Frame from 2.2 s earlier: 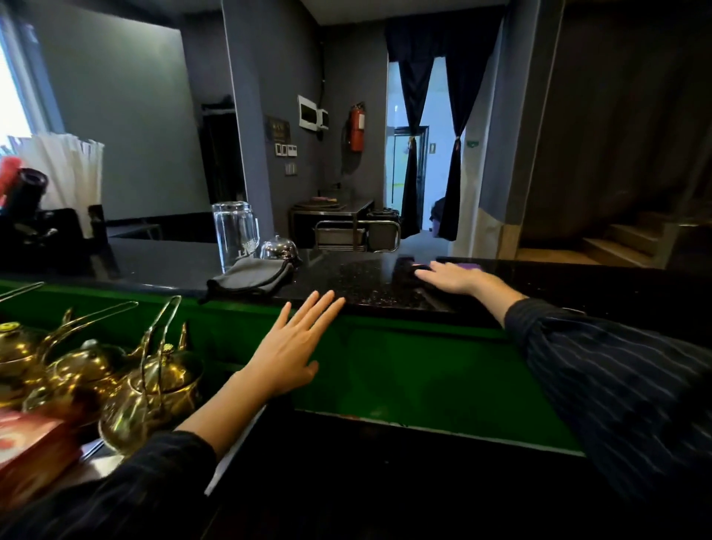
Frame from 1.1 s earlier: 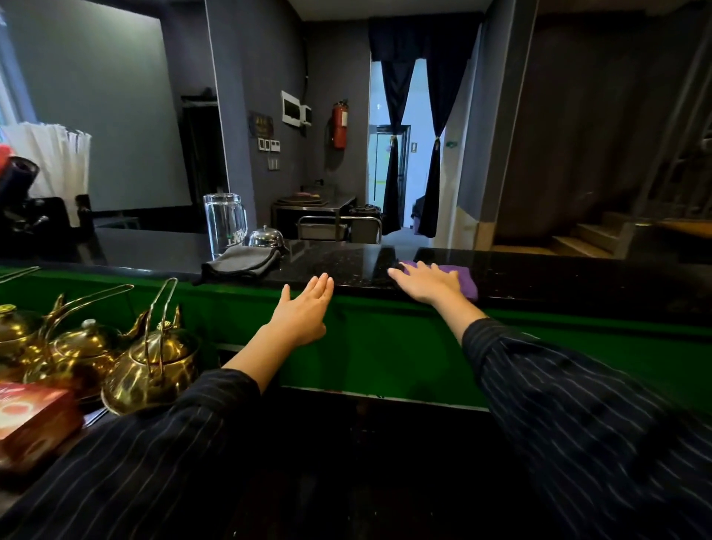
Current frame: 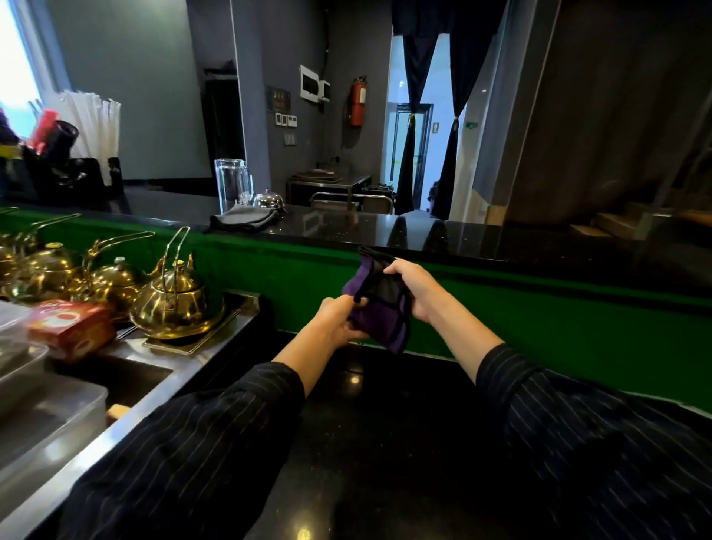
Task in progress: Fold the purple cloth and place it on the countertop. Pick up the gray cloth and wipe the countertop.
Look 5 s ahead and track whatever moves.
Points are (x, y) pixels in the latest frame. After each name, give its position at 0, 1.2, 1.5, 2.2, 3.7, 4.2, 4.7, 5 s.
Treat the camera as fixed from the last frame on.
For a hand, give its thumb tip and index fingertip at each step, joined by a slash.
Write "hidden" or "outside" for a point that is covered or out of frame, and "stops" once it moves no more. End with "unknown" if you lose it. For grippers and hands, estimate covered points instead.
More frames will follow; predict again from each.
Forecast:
purple cloth: (378, 303) (306, 353) (313, 430) (336, 472) (194, 357) (186, 368) stops
left hand: (366, 309)/(369, 304) (303, 377)/(307, 361) (314, 414)/(316, 410) (325, 435)/(325, 428) (169, 358)/(178, 339) (217, 266)/(223, 242) (230, 237)/(243, 217) (233, 226)/(241, 222)
right hand: (384, 274)/(373, 268) (298, 380)/(317, 340) (343, 409)/(344, 377) (357, 443)/(339, 428) (179, 375)/(204, 348) (237, 268)/(234, 253) (245, 237)/(243, 213) (262, 226)/(257, 220)

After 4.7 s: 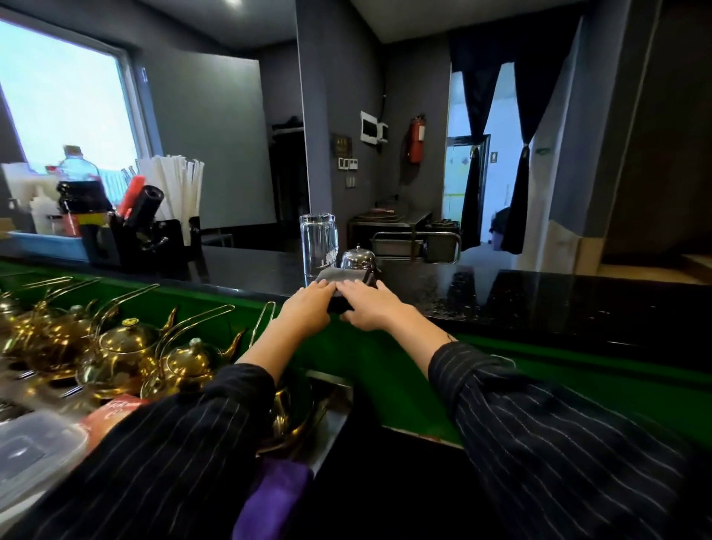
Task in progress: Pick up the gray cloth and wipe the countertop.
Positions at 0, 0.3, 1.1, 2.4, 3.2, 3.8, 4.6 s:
gray cloth: (339, 279) (352, 289) (701, 304) outside outside outside outside
left hand: (324, 312)/(336, 284) (331, 302)/(339, 294) (671, 264)/(657, 243) (686, 305)/(667, 296) outside outside outside
right hand: (342, 312)/(337, 280) (367, 300)/(358, 291) outside outside outside outside outside

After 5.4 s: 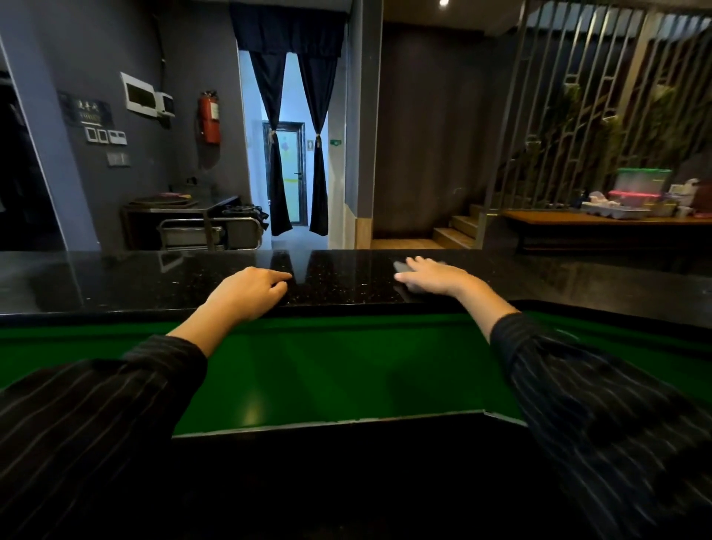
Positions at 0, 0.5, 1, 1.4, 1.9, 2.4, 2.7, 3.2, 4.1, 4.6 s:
gray cloth: (414, 276) (366, 292) (427, 289) (316, 293) (263, 259) (311, 255) (258, 257) (330, 272) (326, 289) (192, 287)
left hand: (282, 281)/(292, 274) (282, 280)/(292, 274) (282, 280)/(291, 274) (273, 280)/(278, 282) (226, 281)/(244, 273) (224, 283)/(243, 273) (223, 280)/(245, 270) (203, 282)/(227, 277) (148, 297)/(164, 284) (121, 334)/(146, 284)
right hand: (397, 273)/(410, 259) (324, 284)/(350, 268) (390, 278)/(407, 271) (293, 282)/(301, 267) (244, 256)/(263, 246) (294, 257)/(307, 247) (247, 255)/(257, 244) (317, 267)/(326, 257) (303, 280)/(318, 268) (148, 296)/(170, 274)

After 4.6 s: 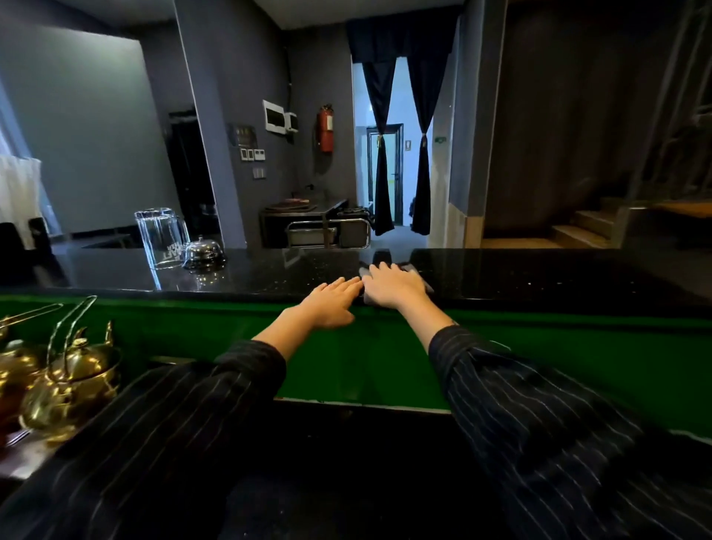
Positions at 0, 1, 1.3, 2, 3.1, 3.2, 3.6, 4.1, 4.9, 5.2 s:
gray cloth: (395, 281) (308, 290) (336, 278) (261, 274) (373, 274) (382, 270) (378, 253) (272, 263) (274, 271) (261, 281)
left hand: (353, 315)/(363, 277) (230, 338)/(255, 291) (215, 303)/(225, 267) (226, 330)/(228, 276) (269, 293)/(267, 266) (272, 294)/(277, 272) (269, 294)/(278, 272) (274, 295)/(272, 277) (229, 340)/(240, 279) (218, 333)/(235, 280)
right hand: (366, 286)/(373, 269) (290, 277)/(296, 268) (305, 280)/(324, 262) (241, 279)/(248, 265) (354, 268)/(364, 258) (365, 265)/(375, 256) (362, 250)/(380, 246) (258, 271)/(271, 259) (246, 272)/(262, 260) (235, 277)/(242, 269)

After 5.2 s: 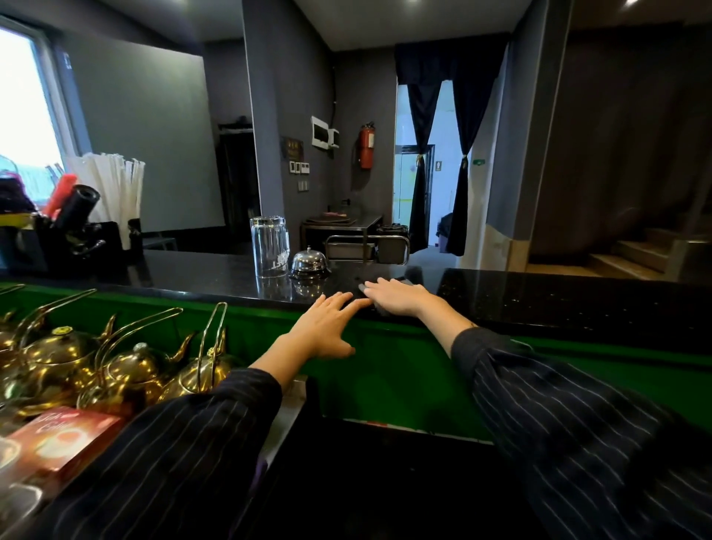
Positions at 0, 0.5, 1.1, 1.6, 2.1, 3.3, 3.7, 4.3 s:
gray cloth: (389, 297) (435, 289) (417, 305) (565, 320) (575, 320) (676, 322) (709, 300) (593, 281)
left hand: (354, 351)/(369, 295) (317, 331)/(329, 298) (348, 334)/(350, 307) (403, 361)/(411, 298) (485, 357)/(477, 308) (655, 376)/(624, 315) (665, 316)/(610, 303) (672, 317)/(614, 296)
right hand: (367, 291)/(365, 283) (402, 283)/(419, 279) (384, 307)/(393, 311) (532, 307)/(531, 318) (539, 311)/(540, 316) (638, 313)/(615, 307) (688, 290)/(673, 284) (569, 278)/(571, 274)

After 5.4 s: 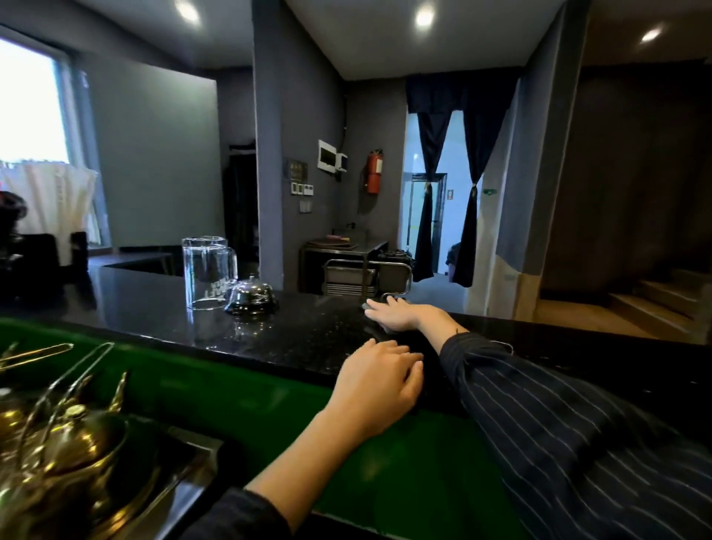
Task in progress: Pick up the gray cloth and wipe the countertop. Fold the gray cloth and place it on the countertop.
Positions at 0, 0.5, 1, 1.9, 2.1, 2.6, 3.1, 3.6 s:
gray cloth: (387, 315) (410, 341) (453, 390) outside (532, 512) (288, 422) (209, 330) (210, 331)
left hand: (422, 359)/(424, 348) (383, 381)/(390, 369) (430, 423)/(450, 424) (560, 492)/(581, 482) (513, 475)/(530, 454) (255, 432)/(265, 405) (181, 317)/(209, 308) (179, 324)/(204, 320)

